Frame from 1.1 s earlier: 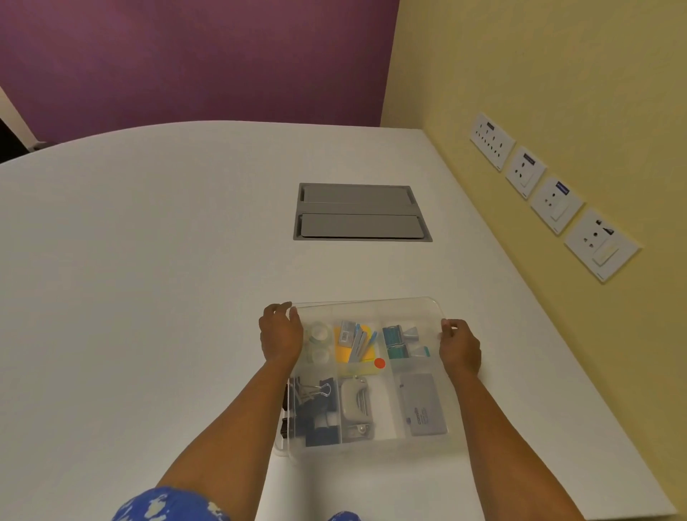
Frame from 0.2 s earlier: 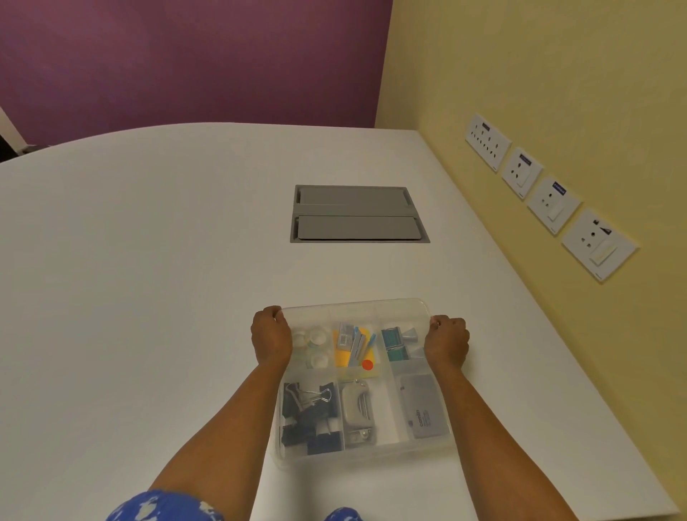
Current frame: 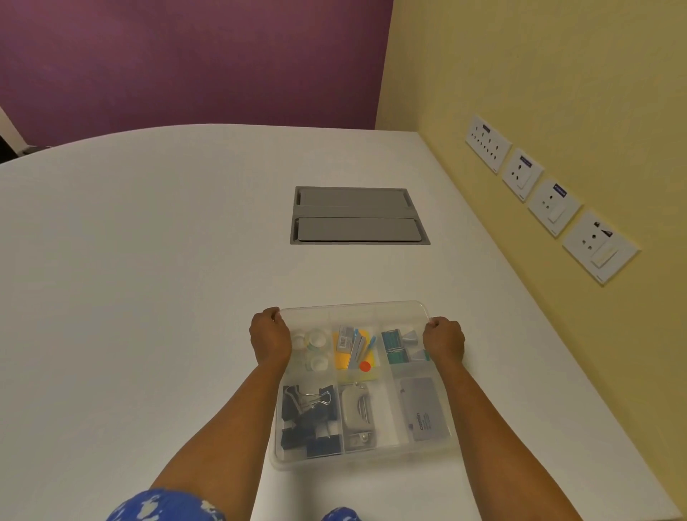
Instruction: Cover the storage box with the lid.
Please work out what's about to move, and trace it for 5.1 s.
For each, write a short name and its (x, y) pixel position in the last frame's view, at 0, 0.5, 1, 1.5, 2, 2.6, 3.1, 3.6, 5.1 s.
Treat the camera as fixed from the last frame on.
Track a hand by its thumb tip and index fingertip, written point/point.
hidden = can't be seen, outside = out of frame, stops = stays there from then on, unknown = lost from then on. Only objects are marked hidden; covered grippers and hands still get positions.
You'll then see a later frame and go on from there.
left hand: (273, 314)/(275, 310) (277, 310)/(286, 324) (279, 308)/(286, 319) (277, 307)/(285, 317) (279, 311)/(276, 313) (276, 357)/(272, 356) (274, 373)/(273, 374) (281, 374)/(270, 359) (323, 316)/(308, 294)
right hand: (435, 319)/(432, 324) (420, 302)/(430, 319) (421, 302)/(423, 318) (423, 304)/(423, 315) (425, 305)/(427, 314) (438, 348)/(439, 353) (442, 364)/(445, 377) (442, 365)/(451, 355) (387, 309)/(397, 289)

